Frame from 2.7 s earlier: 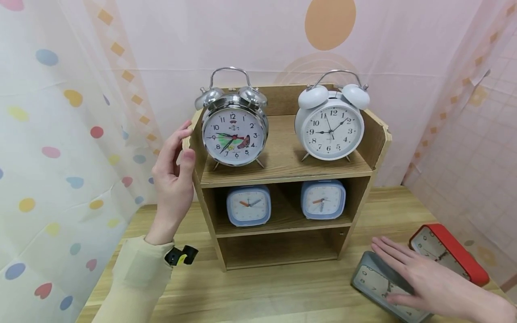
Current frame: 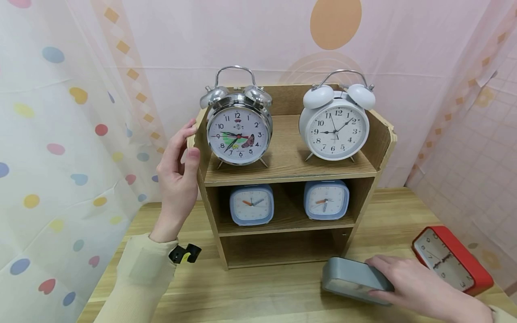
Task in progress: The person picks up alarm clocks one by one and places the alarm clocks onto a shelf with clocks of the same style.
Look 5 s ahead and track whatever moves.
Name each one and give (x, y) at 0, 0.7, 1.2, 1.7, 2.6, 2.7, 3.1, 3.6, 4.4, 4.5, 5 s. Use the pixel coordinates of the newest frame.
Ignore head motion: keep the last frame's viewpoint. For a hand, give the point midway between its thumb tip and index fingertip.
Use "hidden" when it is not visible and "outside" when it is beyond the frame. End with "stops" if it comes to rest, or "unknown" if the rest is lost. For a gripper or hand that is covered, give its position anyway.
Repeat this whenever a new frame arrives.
gray rectangular alarm clock: (359, 282) (332, 279) (309, 275) (284, 269) (265, 260) (263, 259) (261, 257) (259, 256) (257, 254) stops
right hand: (350, 278) (324, 276) (302, 272) (277, 266) (257, 256) (255, 256) (252, 254) (249, 252) (245, 252) (245, 252) (250, 251)

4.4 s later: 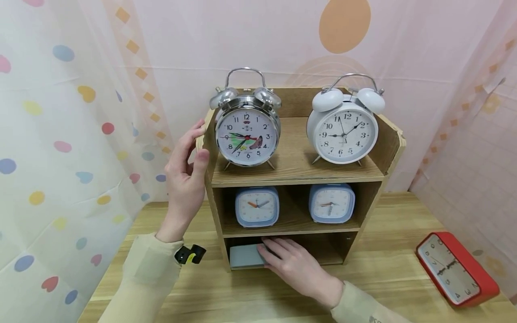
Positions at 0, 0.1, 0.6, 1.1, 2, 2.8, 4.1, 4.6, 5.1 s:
right hand: (249, 254) (249, 253) (254, 252) (256, 251) (255, 241) stops

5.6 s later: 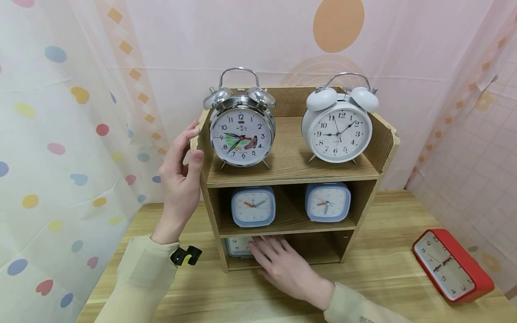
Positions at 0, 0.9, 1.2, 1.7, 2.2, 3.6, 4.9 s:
right hand: (242, 256) (262, 273) (275, 264) (296, 254) (323, 245) (396, 221) (423, 238)

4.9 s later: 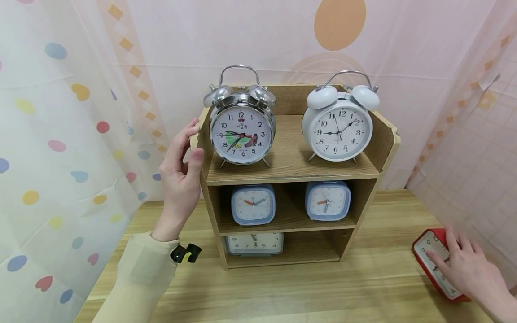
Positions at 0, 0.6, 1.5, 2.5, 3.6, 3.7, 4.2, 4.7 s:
red rectangular alarm clock: (451, 265) (450, 265) (432, 262) (409, 261) (366, 265) (362, 264) (339, 258) (321, 255)
right hand: (423, 237) (436, 254) (414, 243) (386, 245) (347, 254) (342, 254) (319, 250) (301, 250)

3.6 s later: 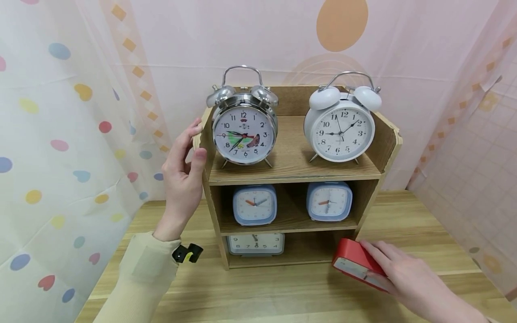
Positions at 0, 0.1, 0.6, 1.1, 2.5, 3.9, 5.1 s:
red rectangular alarm clock: (368, 266) (364, 265) (342, 258) (324, 256) (316, 248) (316, 243) hidden
right hand: (349, 255) (343, 254) (320, 250) (303, 250) (296, 241) (298, 242) unknown

